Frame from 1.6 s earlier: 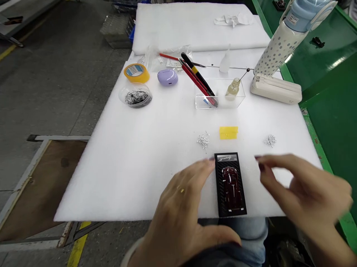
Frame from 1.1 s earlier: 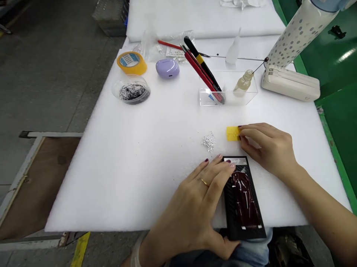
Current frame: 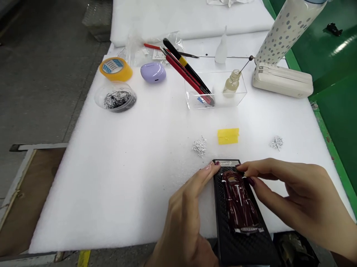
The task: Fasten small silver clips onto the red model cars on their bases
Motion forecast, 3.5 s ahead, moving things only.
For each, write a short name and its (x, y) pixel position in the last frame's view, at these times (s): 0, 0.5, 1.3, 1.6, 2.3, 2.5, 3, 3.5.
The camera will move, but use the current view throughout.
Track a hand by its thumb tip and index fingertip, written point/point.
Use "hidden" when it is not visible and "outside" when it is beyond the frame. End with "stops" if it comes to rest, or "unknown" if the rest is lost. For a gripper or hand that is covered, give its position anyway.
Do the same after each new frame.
red model car on black base: (240, 204) (240, 203) (240, 203) (240, 203) (245, 206) (248, 208) stops
left hand: outside/(206, 170) outside/(212, 170) outside/(213, 169) (240, 257)/(214, 170) outside/(219, 171) outside/(220, 173) outside/(220, 171) outside/(218, 173)
right hand: (248, 179)/(240, 177) (249, 180)/(240, 179) (247, 181)/(239, 176) (249, 183)/(242, 181) (274, 191)/(261, 174) (270, 191)/(256, 175) (277, 190)/(261, 173) (289, 210)/(273, 194)

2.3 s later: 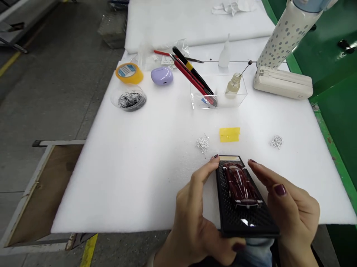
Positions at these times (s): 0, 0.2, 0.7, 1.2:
left hand: (252, 257)/(220, 163) (253, 248)/(220, 165) (253, 244)/(221, 163) (253, 251)/(219, 166)
right hand: (271, 185)/(259, 169) (267, 185)/(254, 169) (273, 183)/(258, 167) (284, 201)/(269, 186)

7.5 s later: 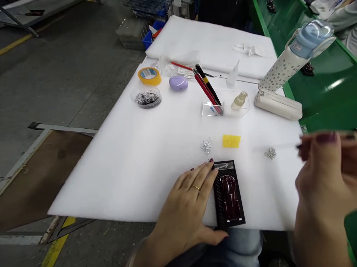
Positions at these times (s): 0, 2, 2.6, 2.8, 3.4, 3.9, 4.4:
black-tipped glue needle: hidden (250, 174) (245, 174) (245, 174) (257, 119) (267, 74) (276, 74)

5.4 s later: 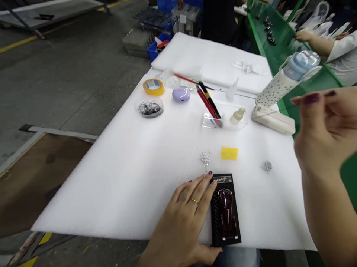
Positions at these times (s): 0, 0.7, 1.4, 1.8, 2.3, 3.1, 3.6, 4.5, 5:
red model car on black base: (225, 210) (225, 210) (228, 211) (228, 211) (227, 202) stops
black-tipped glue needle: (296, 101) (247, 102) stops
small silver clip: hidden hidden hidden (268, 174) (249, 251) (253, 234) (254, 229) (226, 154) (227, 154)
left hand: (223, 243)/(216, 183) (227, 262)/(217, 185) (219, 233)/(211, 186) (216, 222)/(208, 188) (256, 248)/(247, 252) (245, 229)/(251, 241) (244, 230)/(253, 240) (224, 153)/(224, 152) (224, 153)/(224, 152)
right hand: (306, 87)/(292, 106) (277, 175)/(273, 176) (278, 179)/(274, 179) (273, 174)/(270, 176) (254, 237)/(254, 255) (262, 230)/(259, 239) (263, 227)/(260, 235) (250, 205)/(248, 202) (251, 204)/(248, 202)

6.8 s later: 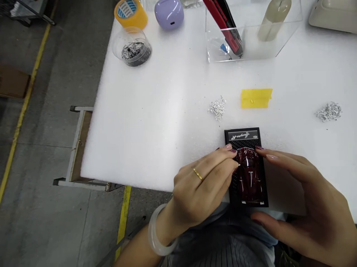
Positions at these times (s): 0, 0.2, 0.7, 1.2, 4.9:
left hand: (230, 168)/(235, 162) (230, 168)/(234, 162) (230, 170)/(234, 164) (229, 172)/(234, 163) (233, 193)/(245, 145)

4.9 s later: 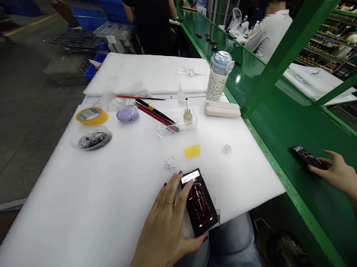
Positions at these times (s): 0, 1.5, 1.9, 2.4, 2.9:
red model car on black base: (199, 202) (196, 203) (192, 207) stops
small silver clip: hidden hidden (233, 152) (198, 209) (196, 202)
left hand: (200, 228)/(191, 182) (185, 220)/(175, 188) (176, 210)/(182, 207) (201, 211)/(203, 205) (192, 200)/(200, 210)

